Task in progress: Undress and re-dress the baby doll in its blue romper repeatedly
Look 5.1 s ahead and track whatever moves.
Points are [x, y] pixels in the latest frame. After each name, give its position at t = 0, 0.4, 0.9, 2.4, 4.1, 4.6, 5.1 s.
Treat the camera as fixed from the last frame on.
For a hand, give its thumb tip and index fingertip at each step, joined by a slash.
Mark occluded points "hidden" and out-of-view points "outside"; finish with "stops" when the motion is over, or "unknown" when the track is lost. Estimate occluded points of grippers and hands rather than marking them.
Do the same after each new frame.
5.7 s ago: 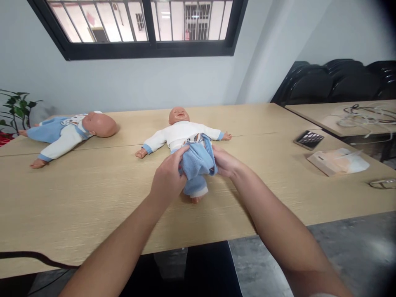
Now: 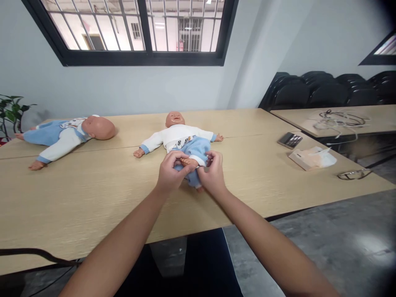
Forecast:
blue romper: [192, 155] [194, 154] [193, 155] [194, 155] [191, 153] [196, 159] [197, 162]
left hand: [195, 164]/[188, 158] [191, 160]/[185, 158] [187, 156]/[181, 155] [192, 160]/[185, 157] [215, 181]/[210, 174] [183, 155]/[182, 151] [176, 151]/[177, 156]
right hand: [201, 167]/[206, 154] [197, 167]/[206, 152] [200, 163]/[201, 163] [197, 167]/[205, 150] unknown

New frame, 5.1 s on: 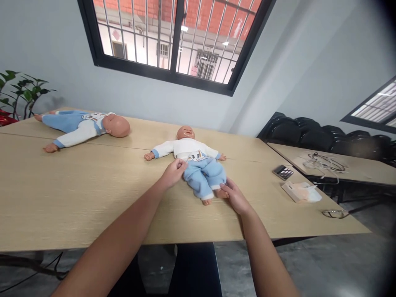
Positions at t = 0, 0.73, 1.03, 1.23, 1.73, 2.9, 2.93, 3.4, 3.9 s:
left hand: [187, 161]/[186, 166] [175, 161]/[172, 159] [183, 172]/[183, 170] [185, 171]/[186, 171] [182, 171]/[182, 169] [184, 173]/[180, 174] [184, 173]/[181, 174] [184, 169]/[185, 169] [185, 171]/[186, 174]
right hand: [219, 182]/[216, 175] [221, 182]/[218, 177] [227, 183]/[225, 179] [218, 197]/[216, 199] [204, 202]/[212, 201] [210, 199]/[209, 189] [209, 199]/[209, 190] [204, 202]/[205, 198] [227, 194]/[222, 190]

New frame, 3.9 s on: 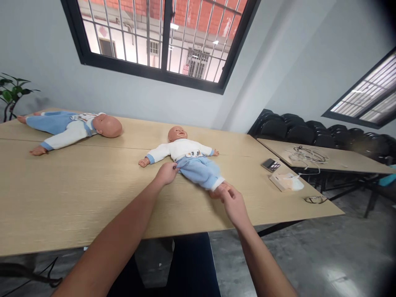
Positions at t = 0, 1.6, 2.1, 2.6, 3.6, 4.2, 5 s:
baby doll in white top: [190, 157] [196, 165] [195, 164] [193, 169] [200, 172] [199, 171] [192, 170]
blue romper: [199, 170] hidden [202, 169] [201, 173] [201, 183] [201, 183] [188, 179]
right hand: [219, 186]/[214, 183] [249, 181]/[244, 191] [251, 181]/[247, 193] [192, 224]/[190, 214] [193, 241]/[190, 231] [226, 194]/[221, 189] [198, 183]/[197, 175]

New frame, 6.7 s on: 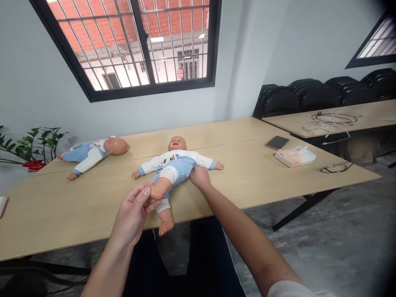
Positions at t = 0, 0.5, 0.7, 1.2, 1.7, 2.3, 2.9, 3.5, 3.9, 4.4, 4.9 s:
baby doll in white top: [174, 167] [176, 167] [177, 167] [179, 167] [180, 167] [184, 170] [184, 170] [184, 170] [188, 170] stops
blue romper: [174, 171] [176, 173] [178, 174] [181, 174] [183, 172] [184, 175] [183, 177] [177, 176] stops
left hand: [150, 187]/[153, 186] [174, 207]/[169, 201] [187, 213]/[182, 205] [209, 217]/[203, 210] [187, 183]/[185, 178] [165, 167]/[163, 169] [161, 170]/[162, 165] [156, 165]/[158, 164] [160, 168]/[160, 164] [158, 164]/[158, 160] [157, 164]/[158, 160]
right hand: [188, 171]/[188, 172] [193, 164]/[193, 165] [194, 162]/[196, 160] [192, 160]/[191, 156] [198, 156]/[195, 155] [196, 158]/[195, 158] [194, 160]/[195, 159] [184, 147]/[184, 146] [158, 162]/[153, 162] [158, 155]/[153, 145] [161, 155]/[151, 147]

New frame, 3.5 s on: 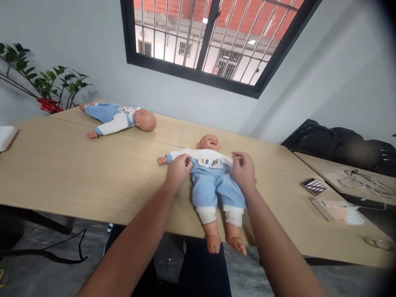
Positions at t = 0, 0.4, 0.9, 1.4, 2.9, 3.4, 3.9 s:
baby doll in white top: [212, 177] [212, 178] [219, 177] [220, 179] [216, 180] stops
right hand: [233, 156]/[230, 154] [188, 158]/[182, 155] [195, 152]/[192, 138] [204, 154]/[196, 140] [195, 154]/[198, 159] [200, 152]/[201, 157] [197, 149]/[200, 155]

